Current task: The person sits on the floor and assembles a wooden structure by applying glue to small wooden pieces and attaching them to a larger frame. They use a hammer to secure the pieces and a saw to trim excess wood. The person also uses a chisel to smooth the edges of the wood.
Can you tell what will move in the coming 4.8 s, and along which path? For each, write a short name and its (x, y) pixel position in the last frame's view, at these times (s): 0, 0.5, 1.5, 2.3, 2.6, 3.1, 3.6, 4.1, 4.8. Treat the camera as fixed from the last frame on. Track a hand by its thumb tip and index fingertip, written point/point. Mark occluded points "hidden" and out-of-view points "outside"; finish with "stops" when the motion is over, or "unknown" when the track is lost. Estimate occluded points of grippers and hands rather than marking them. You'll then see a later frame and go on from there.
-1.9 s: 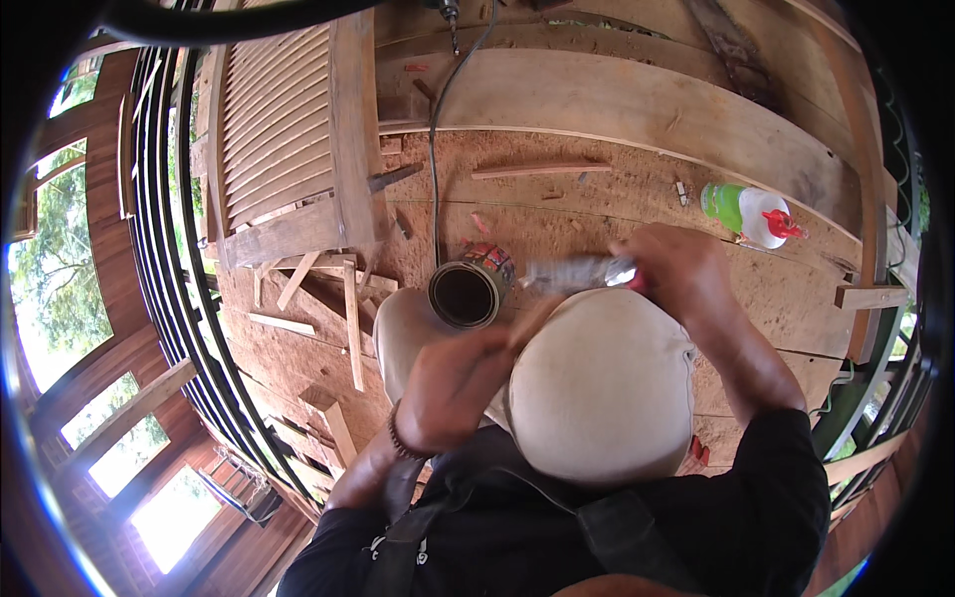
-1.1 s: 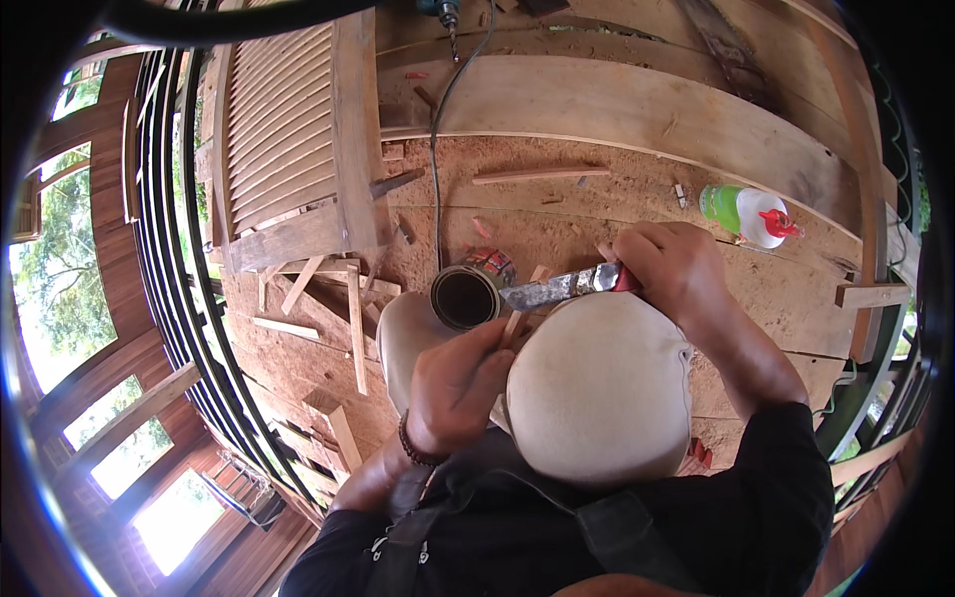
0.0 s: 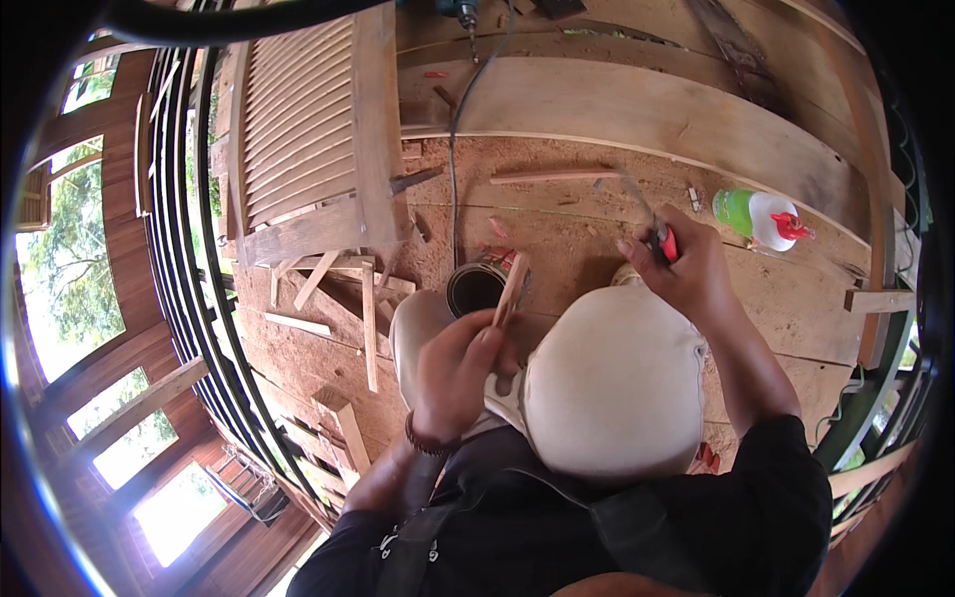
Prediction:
red utility knife: (657, 228) (590, 154) (601, 274) (593, 272) (600, 273) (602, 275) (590, 273) stops
thin wooden strip: (506, 303) (544, 259) (535, 298) (538, 279) (531, 293) (527, 306) (532, 277) (536, 293) (533, 286)
left hand: (496, 336)/(520, 326) (519, 274)/(564, 281) (523, 318)/(535, 308) (517, 297)/(540, 283) (529, 324)/(533, 291) (522, 337)/(529, 299) (517, 296)/(537, 281) (521, 324)/(528, 300) (510, 299)/(532, 281)
right hand: (627, 248)/(643, 243) (551, 209)/(549, 208) (626, 286)/(637, 256) (616, 279)/(621, 250) (620, 285)/(634, 258) (618, 283)/(635, 259) (615, 280)/(625, 255) (621, 282)/(631, 255) (614, 281)/(621, 254)

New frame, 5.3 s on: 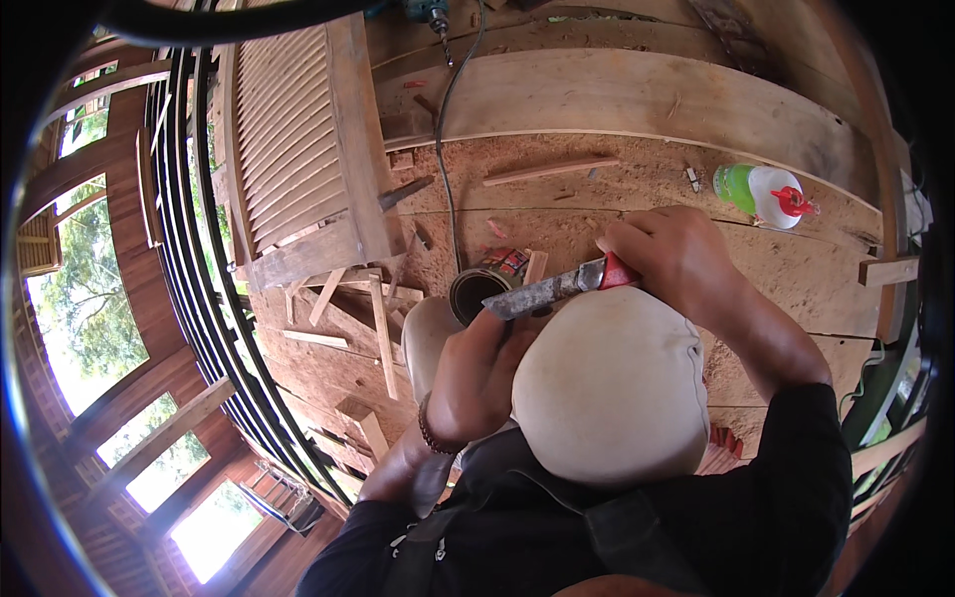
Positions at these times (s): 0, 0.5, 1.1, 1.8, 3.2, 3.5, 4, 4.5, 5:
red utility knife: (589, 275) (633, 243) (594, 270) (626, 236) (600, 165) (593, 140) (598, 268) (612, 264) (594, 274)
thin wooden strip: (527, 298) (491, 342) (525, 300) (490, 326) (536, 273) (540, 254) (535, 254) (529, 287) (532, 264)
left hand: (524, 327)/(534, 297) (490, 362)/(508, 340) (516, 314)/(527, 311) (485, 344)/(511, 334) (511, 272)/(551, 285) (514, 274)/(548, 296) (524, 302)/(536, 304) (519, 331)/(532, 329) (521, 314)/(530, 312)
right hand: (618, 281)/(616, 246) (634, 265)/(644, 242) (622, 273)/(626, 249) (618, 266)/(638, 244) (570, 225)/(566, 223) (567, 199)/(564, 201) (618, 274)/(623, 247) (622, 284)/(633, 247) (615, 280)/(624, 248)

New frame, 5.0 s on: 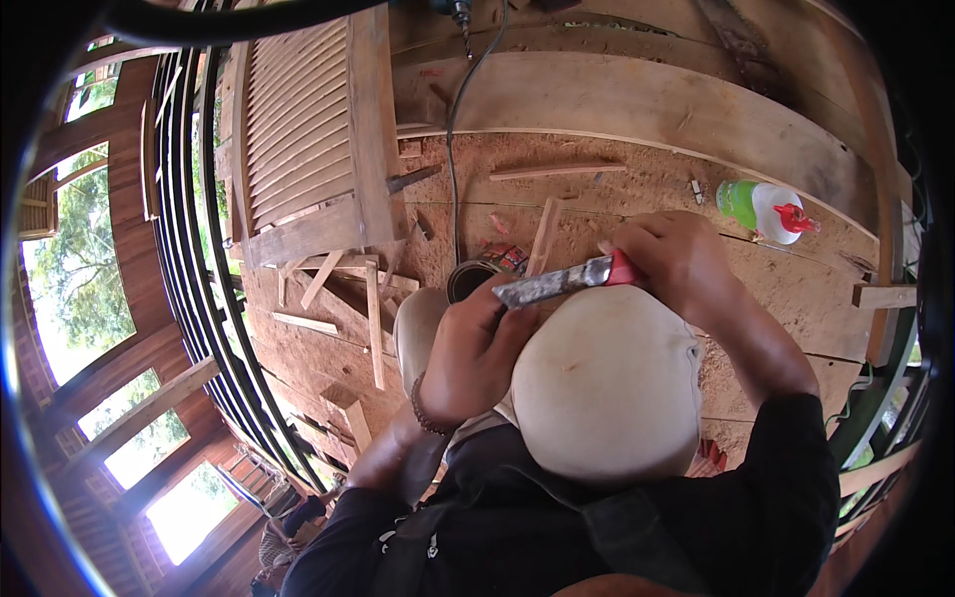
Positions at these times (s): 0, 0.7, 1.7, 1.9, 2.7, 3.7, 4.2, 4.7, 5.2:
red utility knife: (597, 272) (617, 264) (592, 270) (612, 270) (637, 174) (596, 268) (596, 272) (605, 267) (574, 142)
thin wooden strip: (539, 255) (529, 287) (535, 262) (532, 296) (512, 259) (536, 244) (530, 254) (529, 278) (534, 258)
left hand: (524, 303)/(532, 304) (516, 338)/(525, 333) (526, 312)/(525, 305) (523, 332)/(525, 326) (484, 289)/(532, 310) (528, 294)/(527, 297) (527, 317)/(523, 307) (516, 338)/(510, 326) (510, 279)/(542, 310)
right hand: (617, 279)/(628, 248) (623, 287)/(639, 256) (615, 280)/(629, 251) (623, 280)/(639, 253) (594, 225)/(596, 223) (625, 268)/(625, 237) (626, 280)/(633, 247) (626, 279)/(639, 251) (537, 210)/(546, 227)

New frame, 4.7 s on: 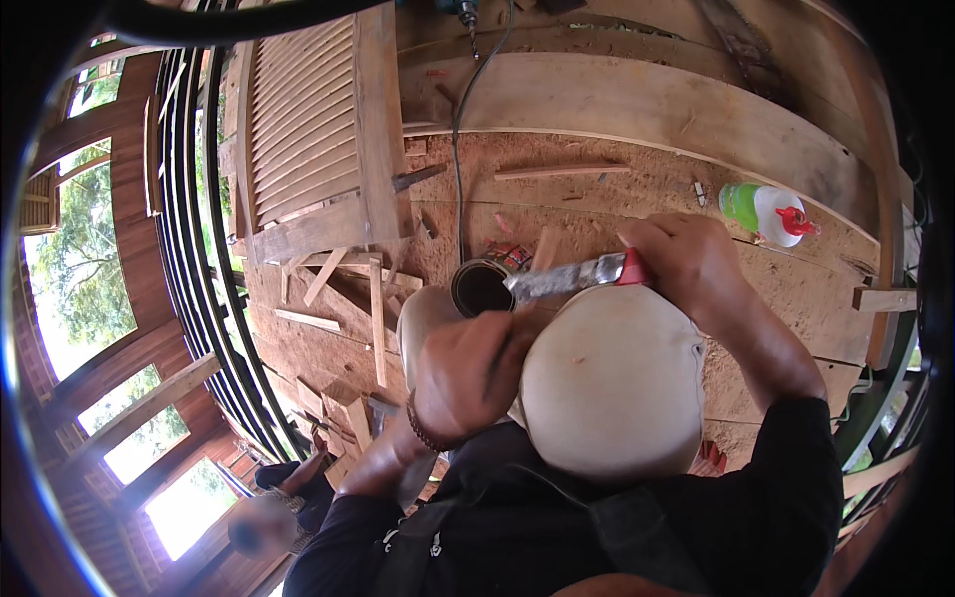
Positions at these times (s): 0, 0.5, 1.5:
red utility knife: (609, 269) (581, 145) (606, 273)
thin wooden strip: (534, 279) (540, 259) (539, 273)
left hand: (521, 338)/(515, 326) (515, 279)/(547, 311) (520, 311)/(538, 336)
right hand: (630, 281)/(643, 254) (544, 212)/(552, 229) (629, 281)/(643, 255)

